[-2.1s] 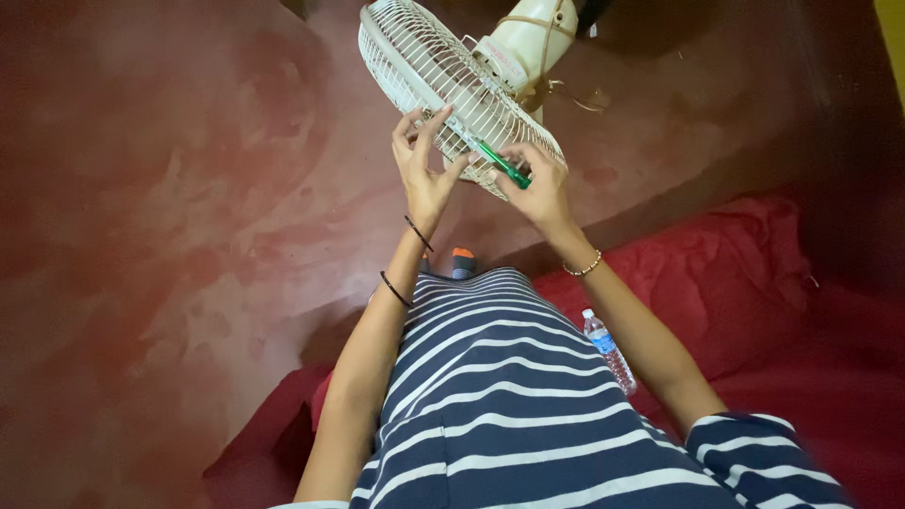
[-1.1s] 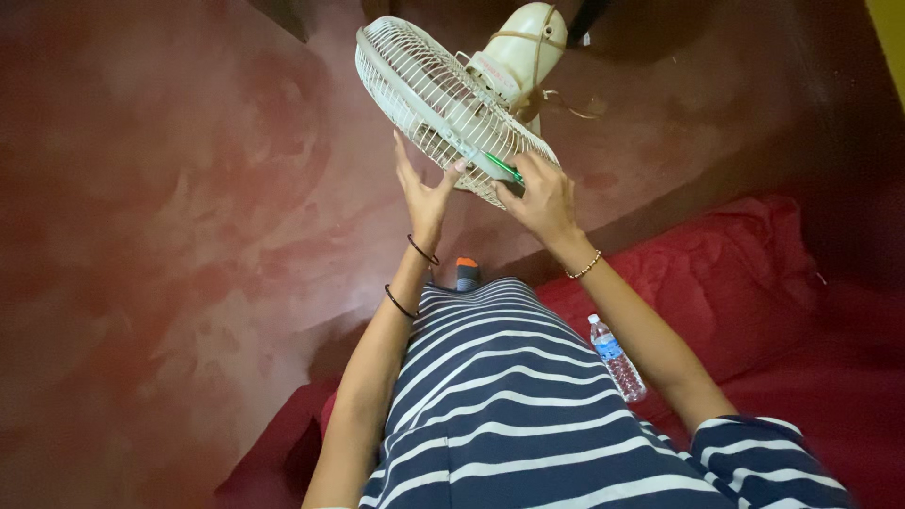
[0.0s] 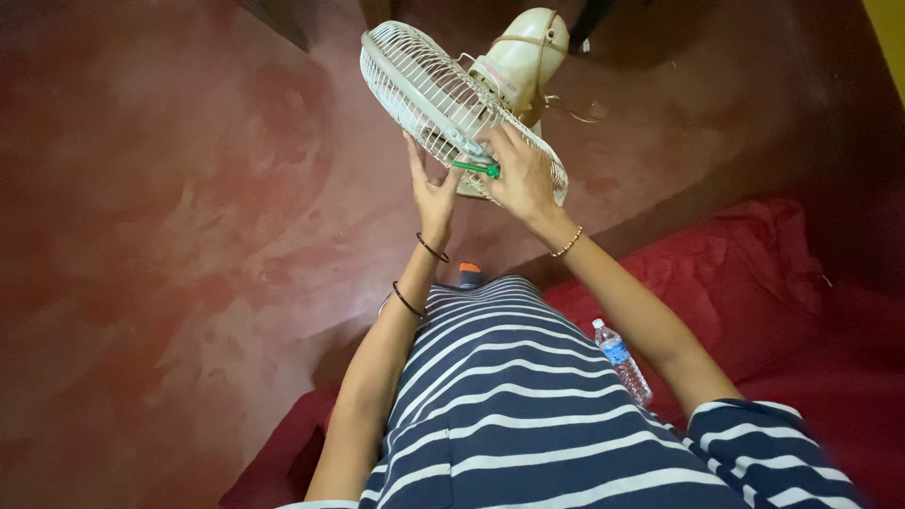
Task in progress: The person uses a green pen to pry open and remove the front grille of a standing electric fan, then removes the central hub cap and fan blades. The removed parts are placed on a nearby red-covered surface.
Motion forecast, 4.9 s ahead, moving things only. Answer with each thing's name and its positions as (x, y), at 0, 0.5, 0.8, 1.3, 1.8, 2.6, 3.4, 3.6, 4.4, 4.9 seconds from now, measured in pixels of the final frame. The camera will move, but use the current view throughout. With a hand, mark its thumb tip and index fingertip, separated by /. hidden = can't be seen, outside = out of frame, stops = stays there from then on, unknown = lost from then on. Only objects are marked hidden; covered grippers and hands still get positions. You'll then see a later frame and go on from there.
green pen-like screwdriver: (475, 168) (482, 165) (484, 161) (480, 167) (490, 166) (517, 197) (520, 194) (531, 186) (498, 167) (500, 176)
right hand: (483, 176)/(480, 139) (481, 169)/(482, 141) (473, 166)/(484, 140) (475, 175)/(485, 131) (487, 172)/(481, 140) (514, 197)/(517, 165) (520, 203)/(515, 170) (517, 196)/(515, 166) (502, 176)/(506, 162) (513, 174)/(495, 183)

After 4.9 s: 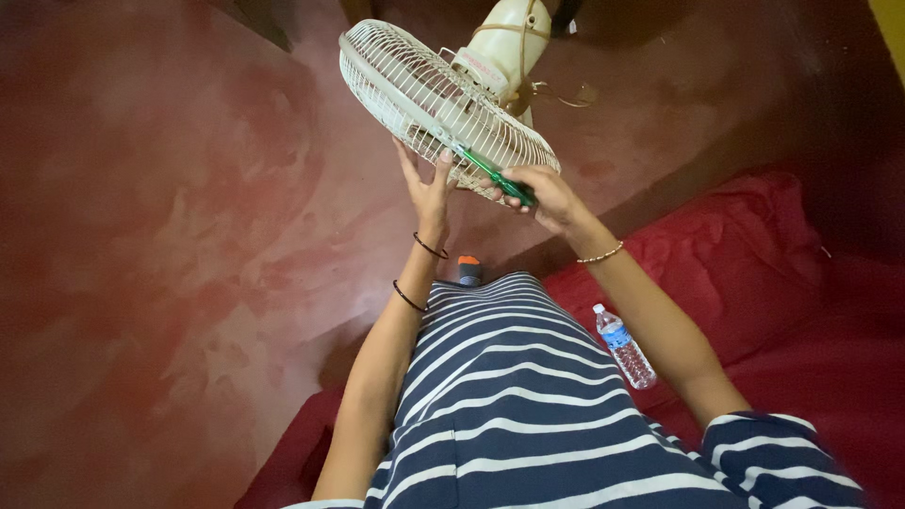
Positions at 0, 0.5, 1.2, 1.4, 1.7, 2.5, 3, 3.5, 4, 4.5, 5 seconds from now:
green pen-like screwdriver: (492, 174) (480, 167) (483, 163) (489, 167) (484, 162) (508, 156) (474, 167) (480, 151) (512, 196) (532, 192) (493, 186)
right hand: (505, 172)/(487, 181) (489, 186)/(493, 174) (497, 174)/(499, 172) (489, 183)/(501, 171) (504, 162)/(497, 162) (482, 176)/(504, 142) (473, 174)/(476, 134) (473, 173)/(477, 135) (511, 200)/(517, 156) (524, 198)/(528, 156) (474, 182)/(486, 144)

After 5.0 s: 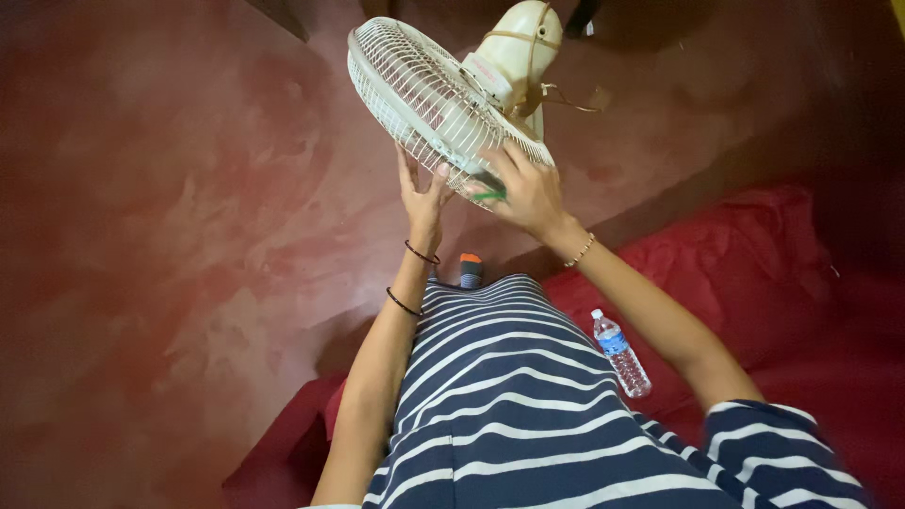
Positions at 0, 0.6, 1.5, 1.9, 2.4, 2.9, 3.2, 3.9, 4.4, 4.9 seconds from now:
green pen-like screwdriver: (486, 195) (385, 128) (461, 170) (445, 166) (440, 172) (453, 215) (452, 204) (464, 217) (498, 254) (585, 287)
white wire front fan grille: (420, 141) (395, 164) (393, 165) (383, 165) (369, 177) (364, 164) (372, 167) (409, 183) (520, 237) (656, 257)
white plastic grille rim ring: (434, 139) (428, 150) (426, 144) (419, 134) (411, 138) (446, 86) stops
cream standing electric fan: (484, 88) (469, 109) (468, 104) (458, 92) (449, 98) (467, 57) stops
left hand: (445, 168)/(399, 143) (439, 181)/(394, 162) (435, 185)/(391, 163) (425, 177)/(381, 157) (405, 182)/(368, 165) (399, 170)/(361, 156) (395, 184)/(360, 174) (410, 212)/(354, 205) (462, 240)/(441, 215) (591, 244)/(571, 219)
right hand: (467, 191)/(481, 153) (384, 135)/(399, 107) (438, 189)/(439, 130) (425, 173)/(431, 139) (418, 180)/(416, 140) (450, 215)/(453, 174) (467, 213)/(440, 193) (461, 225)/(450, 207) (505, 266)/(507, 250) (610, 294)/(617, 282)

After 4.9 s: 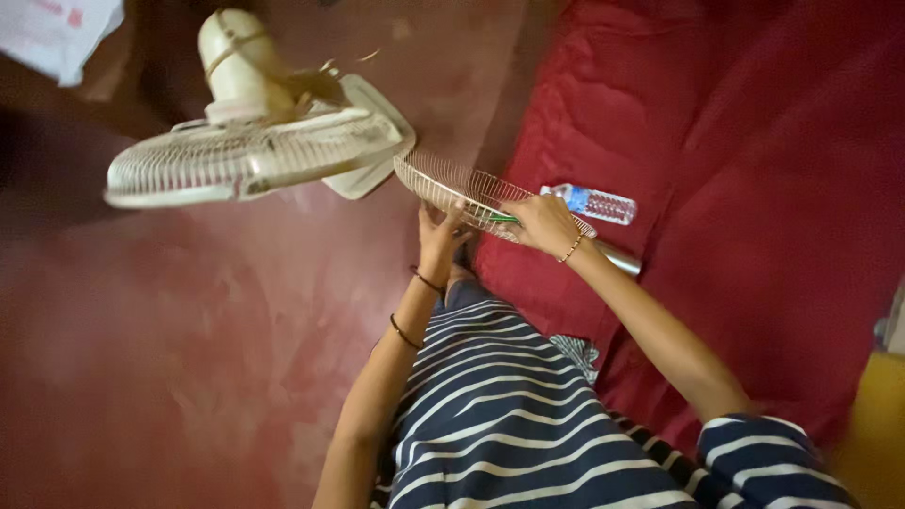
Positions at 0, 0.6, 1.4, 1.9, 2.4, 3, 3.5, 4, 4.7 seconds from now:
green pen-like screwdriver: (502, 219) (632, 113) (641, 112) (671, 131) (601, 239) stops
white wire front fan grille: (484, 202) (603, 131) (652, 94) (635, 110) stops
white plastic grille rim ring: (254, 184) (254, 184) (254, 184) (254, 184) (254, 184) (254, 184) (254, 184) (364, 150) (367, 147)
cream standing electric fan: (254, 127) (254, 127) (254, 127) (254, 127) (254, 127) (254, 127) (254, 127) (357, 102) (355, 95)
left hand: (459, 205)/(435, 193) (566, 143)/(550, 130) (589, 158)/(583, 143) (601, 159)/(599, 150) (582, 189)/(580, 181) (591, 165)/(594, 154) (539, 113)/(537, 72) (377, 148)/(375, 111) (346, 147)/(358, 127)
right hand: (506, 227)/(503, 213) (597, 186)/(594, 169) (598, 158)/(597, 157) (622, 170)/(631, 166) (635, 192)/(652, 190) (597, 200)/(609, 188) (532, 138)/(535, 110) (429, 141)/(420, 112) (430, 137)/(432, 121)

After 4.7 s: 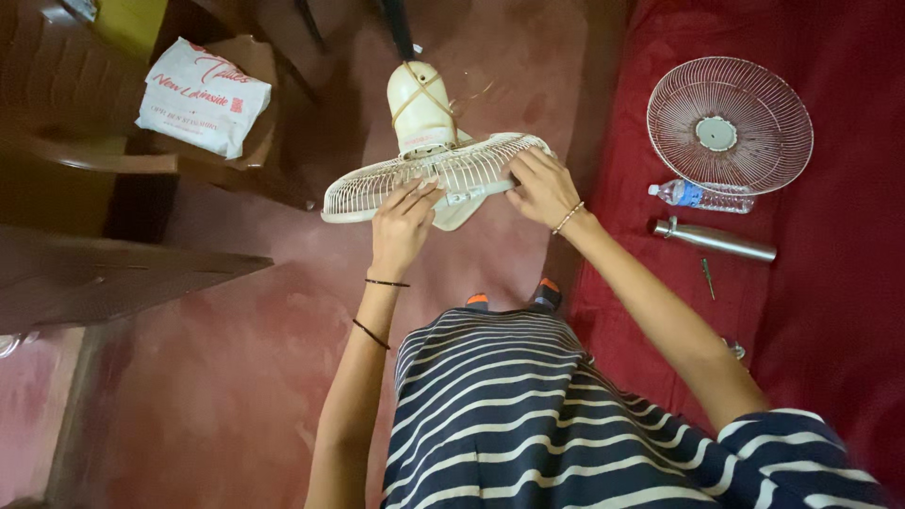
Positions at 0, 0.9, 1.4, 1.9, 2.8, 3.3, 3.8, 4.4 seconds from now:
white plastic grille rim ring: (440, 199) (441, 206) (431, 203) (430, 205) (492, 255) (613, 256) (739, 179) (723, 165)
cream standing electric fan: (430, 154) (435, 155) (425, 158) (420, 156) (409, 192) stops
left hand: (429, 208)/(441, 189) (426, 216)/(435, 195) (414, 218)/(417, 196) (409, 219)/(410, 200) (462, 241)/(465, 225) (621, 241)/(642, 218) (724, 237)/(744, 217) (732, 218)/(743, 203)
right hand: (510, 190)/(512, 175) (516, 205)/(517, 195) (538, 195)/(538, 175) (543, 187)/(545, 169) (593, 224)/(602, 220) (734, 309)/(729, 323) (746, 250)/(738, 252) (786, 176)/(777, 174)

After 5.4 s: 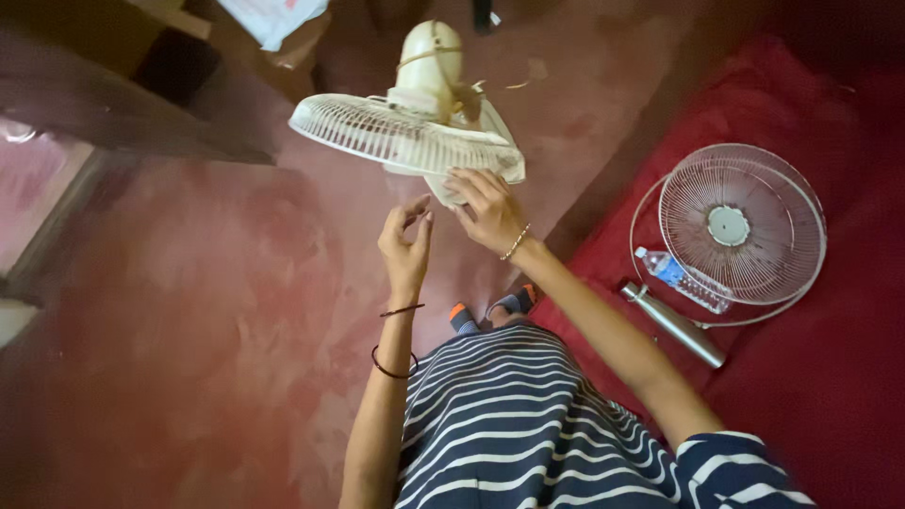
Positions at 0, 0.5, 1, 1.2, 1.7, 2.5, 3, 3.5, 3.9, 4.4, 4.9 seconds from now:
cream standing electric fan: (417, 115) (395, 136) (371, 142) (371, 142) (383, 147) (400, 149) (383, 138) (395, 145) stops
left hand: (429, 216)/(425, 198) (397, 235)/(387, 222) (380, 228)/(368, 218) (372, 222)/(362, 211) (387, 217)/(372, 205) (384, 215)/(361, 209) (391, 223)/(366, 220) (387, 218)/(364, 214) (389, 222)/(367, 220) (366, 230)/(394, 214) (377, 227)/(399, 228)
right hand: (456, 206)/(447, 182) (398, 227)/(382, 199) (380, 238)/(352, 211) (384, 250)/(356, 231) (403, 234)/(382, 222) (422, 230)/(406, 223) (412, 215)/(384, 215) (410, 218)/(385, 224) (408, 222)/(382, 225) (422, 219)/(382, 220) (406, 224)/(388, 226)

